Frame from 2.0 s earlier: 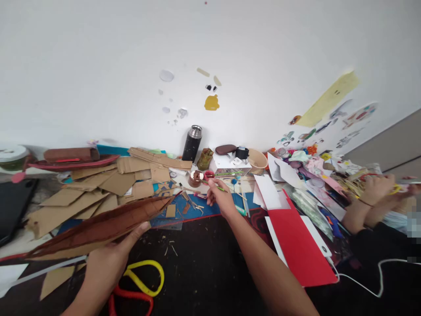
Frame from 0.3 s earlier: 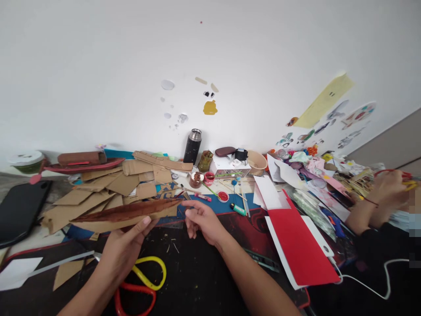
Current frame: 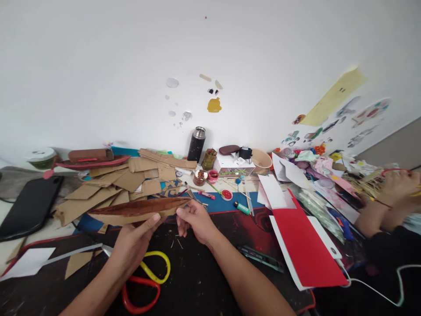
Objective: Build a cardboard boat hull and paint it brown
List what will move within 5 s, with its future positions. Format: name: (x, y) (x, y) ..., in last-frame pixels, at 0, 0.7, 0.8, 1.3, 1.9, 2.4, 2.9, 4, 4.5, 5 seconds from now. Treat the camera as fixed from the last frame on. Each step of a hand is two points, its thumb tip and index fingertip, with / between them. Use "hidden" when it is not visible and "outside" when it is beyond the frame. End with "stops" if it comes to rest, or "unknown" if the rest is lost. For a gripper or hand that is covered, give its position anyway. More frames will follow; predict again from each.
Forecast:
brown-painted cardboard boat hull: (141, 210) (153, 195) (153, 196) (151, 199) (155, 199) stops
left hand: (164, 216)/(158, 198) (143, 202)/(140, 193) (143, 202)/(138, 199) (144, 216)/(136, 191) (146, 206)/(141, 199) (150, 206)/(145, 202) unknown
right hand: (176, 209)/(178, 211) (183, 195)/(188, 202) (183, 197)/(189, 204) (182, 202)/(188, 211) (187, 196)/(191, 205) (185, 198)/(187, 201) (186, 197)/(186, 199) (188, 195)/(188, 199) (188, 194)/(190, 202) (188, 194)/(190, 202)

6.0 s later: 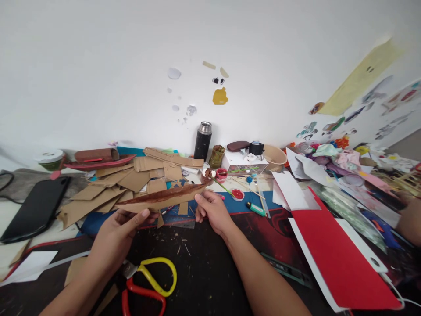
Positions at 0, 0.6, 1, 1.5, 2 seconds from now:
brown-painted cardboard boat hull: (163, 197) (165, 196) (157, 190) (130, 185) (98, 171)
left hand: (152, 208)/(150, 208) (151, 208)/(147, 208) (144, 200)/(139, 202) (119, 193)/(116, 187) (91, 174)/(85, 172)
right hand: (195, 194)/(200, 203) (194, 193)/(198, 203) (189, 197)/(185, 200) (187, 199)/(182, 202) (184, 202)/(182, 206)

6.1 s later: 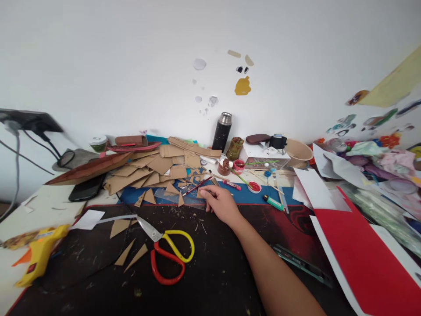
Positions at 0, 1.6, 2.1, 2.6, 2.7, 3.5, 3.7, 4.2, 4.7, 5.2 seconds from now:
rectangular cardboard piece with white label: (172, 151) (172, 151) (172, 151) (172, 151) (172, 151) (176, 149) (177, 150) (174, 156) (172, 171) (188, 193)
right hand: (201, 191)/(197, 192) (199, 193)/(195, 193) (199, 194)/(195, 193) (198, 194)/(195, 193) (198, 194)/(195, 193) (196, 195)/(193, 193) (196, 194)/(193, 193) (196, 195)/(193, 193) (199, 191)/(195, 192) (205, 182)/(206, 198)

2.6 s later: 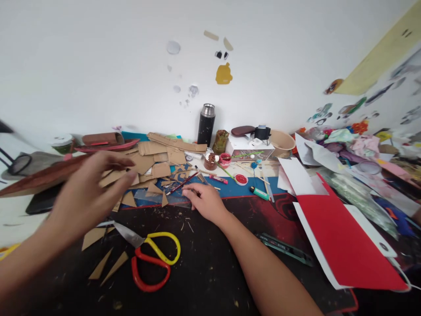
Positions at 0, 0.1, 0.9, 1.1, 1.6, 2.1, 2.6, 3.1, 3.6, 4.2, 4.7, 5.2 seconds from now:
rectangular cardboard piece with white label: (153, 148) (153, 148) (158, 146) (159, 147) (154, 154) (151, 170) (169, 193) (175, 197) (174, 176) (172, 175) (175, 181) (173, 185)
left hand: (138, 170)/(138, 163) (142, 166)/(142, 160) (160, 156)/(160, 148) (160, 156)/(157, 150) (146, 154)/(149, 157) (153, 171)/(150, 167) (170, 198)/(171, 191) (179, 201)/(177, 206) (150, 187)/(168, 175) (140, 162)/(146, 161) (154, 174)/(150, 175) unknown
right hand: (183, 192)/(180, 191) (183, 192)/(180, 191) (181, 193)/(178, 191) (181, 193)/(178, 192) (181, 193)/(178, 192) (184, 189)/(180, 190) (189, 179)/(192, 195) (187, 181)/(194, 198) (204, 169)/(183, 184) (197, 175)/(191, 184) (198, 177)/(194, 186) (199, 183)/(188, 193)

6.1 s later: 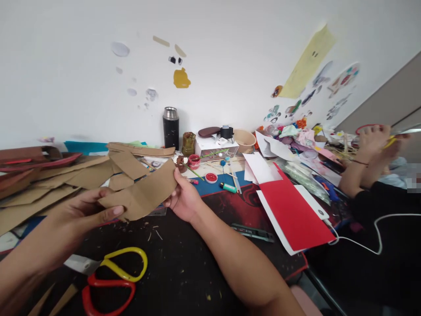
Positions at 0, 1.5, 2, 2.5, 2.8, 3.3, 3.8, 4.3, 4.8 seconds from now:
rectangular cardboard piece with white label: (143, 194) (147, 226) (150, 227) (153, 228) (146, 224) (146, 224) (140, 214) (141, 215) (139, 211)
left hand: (133, 210)/(127, 199) (144, 237)/(154, 197) (149, 221)/(147, 187) (152, 243)/(152, 190) (142, 232)/(148, 187) (147, 238)/(150, 187) (137, 225)/(150, 187) (139, 226)/(149, 182) (136, 228)/(152, 187)
right hand: (173, 164)/(167, 180) (153, 182)/(150, 200) (130, 214)/(146, 207) (138, 199)/(149, 202) (131, 212)/(142, 203) (134, 207)/(140, 201) (133, 211)/(135, 203) (135, 207)/(136, 200) (136, 204)/(137, 203)

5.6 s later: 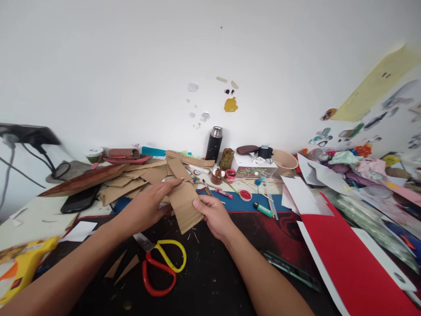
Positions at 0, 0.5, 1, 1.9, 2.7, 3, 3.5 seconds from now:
rectangular cardboard piece with white label: (185, 205) (187, 212) (188, 227) (184, 218) (188, 223) (189, 221) (189, 217)
left hand: (169, 203)/(183, 181) (166, 195)/(179, 187) (168, 207)/(190, 200) (166, 203)/(183, 193) (167, 209)/(185, 199) (169, 207)/(185, 194) (172, 198)/(180, 196)
right hand: (193, 201)/(187, 205) (193, 201)/(188, 207) (187, 205)/(184, 214) (189, 204)/(183, 209) (189, 202)/(183, 209) (192, 200)/(186, 206) (193, 199)/(184, 205)

